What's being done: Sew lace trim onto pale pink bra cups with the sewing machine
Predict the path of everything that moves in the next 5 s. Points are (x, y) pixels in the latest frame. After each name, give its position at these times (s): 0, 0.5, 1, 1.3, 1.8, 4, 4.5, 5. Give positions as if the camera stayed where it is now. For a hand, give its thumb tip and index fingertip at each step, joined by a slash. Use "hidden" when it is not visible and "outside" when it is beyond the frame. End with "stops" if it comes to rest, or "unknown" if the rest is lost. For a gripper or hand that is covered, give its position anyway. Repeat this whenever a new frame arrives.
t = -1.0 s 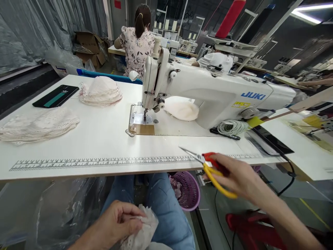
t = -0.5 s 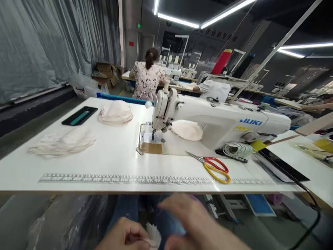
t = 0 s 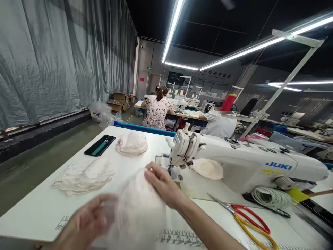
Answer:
pale pink lace bra cup: (139, 212) (134, 140) stops
white lace panel: hidden hidden (96, 174) (95, 177) (94, 173) (161, 195) (156, 190) (152, 186)
white lace panel: hidden hidden hidden hidden hidden (193, 194) (205, 193) hidden
right hand: (144, 170)/(147, 177) (144, 129)/(146, 129) (118, 164)/(116, 162) (112, 166)/(107, 170) (110, 159)/(109, 164) (193, 216)/(182, 198) (205, 190)/(200, 186) (208, 172)/(206, 174)

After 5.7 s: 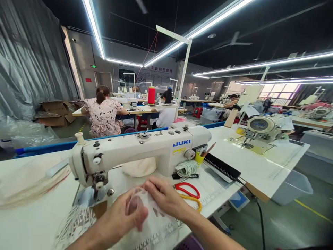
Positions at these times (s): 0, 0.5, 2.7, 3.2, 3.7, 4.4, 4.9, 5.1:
sheer pink mesh lining: (151, 215) outside (132, 223) (135, 215) (138, 208) stops
sheer pink mesh lining: hidden hidden hidden (135, 171) (147, 195) outside outside outside
left hand: (142, 197)/(147, 194) outside (114, 220)/(118, 208) unknown
right hand: (146, 182)/(148, 197) outside (137, 203)/(138, 206) (138, 169)/(141, 170) (152, 170)/(153, 182) outside outside outside

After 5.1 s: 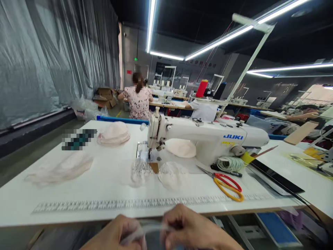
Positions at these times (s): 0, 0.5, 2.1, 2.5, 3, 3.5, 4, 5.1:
white lace panel: (140, 173) (137, 176) (144, 188) (144, 189) (145, 191) (144, 194) stops
sheer pink mesh lining: (151, 235) (136, 172) (148, 172) (148, 173) (148, 175) (147, 177) (144, 180) (141, 181)
left hand: outside (130, 156)/(134, 166) (150, 159)/(148, 166) (149, 163)/(148, 167) (149, 165)/(151, 166) (150, 163)/(153, 169) (151, 171)/(150, 172) (149, 172)/(148, 171)
right hand: (163, 247)/(164, 241) (151, 172)/(149, 178) (157, 173)/(156, 177) (161, 170)/(160, 175) (161, 171)/(160, 175) (157, 179)/(156, 175) (159, 173)/(156, 178) (153, 176)/(153, 179)

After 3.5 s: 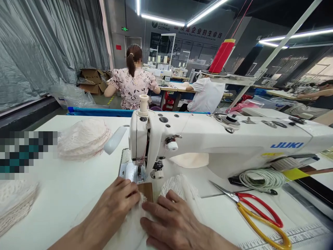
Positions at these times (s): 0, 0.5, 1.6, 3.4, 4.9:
white lace panel: (133, 224) (129, 227) (126, 225) (129, 178) (126, 180)
sheer pink mesh lining: (129, 231) (123, 238) (118, 235) (122, 178) (112, 175)
left hand: (136, 194)/(142, 204) (139, 204)/(136, 207) (135, 206)/(134, 205) unknown
right hand: (145, 238)/(146, 221) (149, 230)/(145, 231) (139, 230)/(140, 232) (143, 219)/(140, 187) (142, 188)/(137, 189)

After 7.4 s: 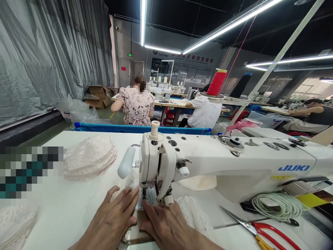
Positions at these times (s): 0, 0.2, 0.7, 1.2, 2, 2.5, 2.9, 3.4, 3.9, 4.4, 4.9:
white lace panel: (131, 187) (131, 199) (140, 223) (139, 206) (134, 196) (134, 189) (134, 189) (131, 184) outside outside (143, 235)
sheer pink mesh lining: (125, 189) (125, 200) (135, 225) (134, 207) (128, 197) (129, 190) (128, 191) (126, 186) outside outside (140, 244)
left hand: (138, 211)/(142, 195) (143, 234)/(141, 213) (135, 228)/(140, 216) (143, 212)/(144, 204) (143, 220)/(147, 219) (142, 213)/(149, 206) (146, 220)/(147, 210) (141, 205)/(145, 195) unknown
right hand: (140, 222)/(144, 207) (148, 223)/(151, 203) (144, 235)/(145, 214) (148, 233)/(148, 207) (147, 249)/(149, 224) (148, 236)/(148, 215) (147, 244)/(148, 214) (149, 225)/(152, 211) (149, 242)/(152, 231) (160, 228)/(153, 224) (145, 249)/(149, 225)

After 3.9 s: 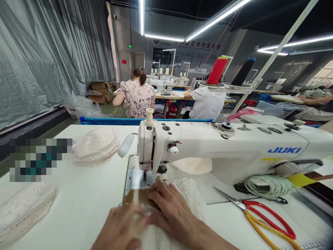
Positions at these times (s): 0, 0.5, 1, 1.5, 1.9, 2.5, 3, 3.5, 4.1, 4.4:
white lace panel: (146, 226) (147, 219) (144, 207) (140, 189) (139, 185) (140, 186) (140, 184) (136, 170) (139, 175) (139, 175)
sheer pink mesh lining: (144, 233) (145, 226) (141, 214) (136, 186) (136, 182) (136, 183) (136, 182) (133, 169) (135, 174) (136, 174)
right hand: (149, 213)/(151, 204) (158, 202)/(152, 199) (145, 217)/(149, 201) (149, 215)/(153, 200) (154, 202)/(156, 206) (155, 207)/(157, 213) (150, 214)/(156, 211) (145, 206)/(147, 180) (153, 199)/(161, 192) (154, 198)/(162, 190)

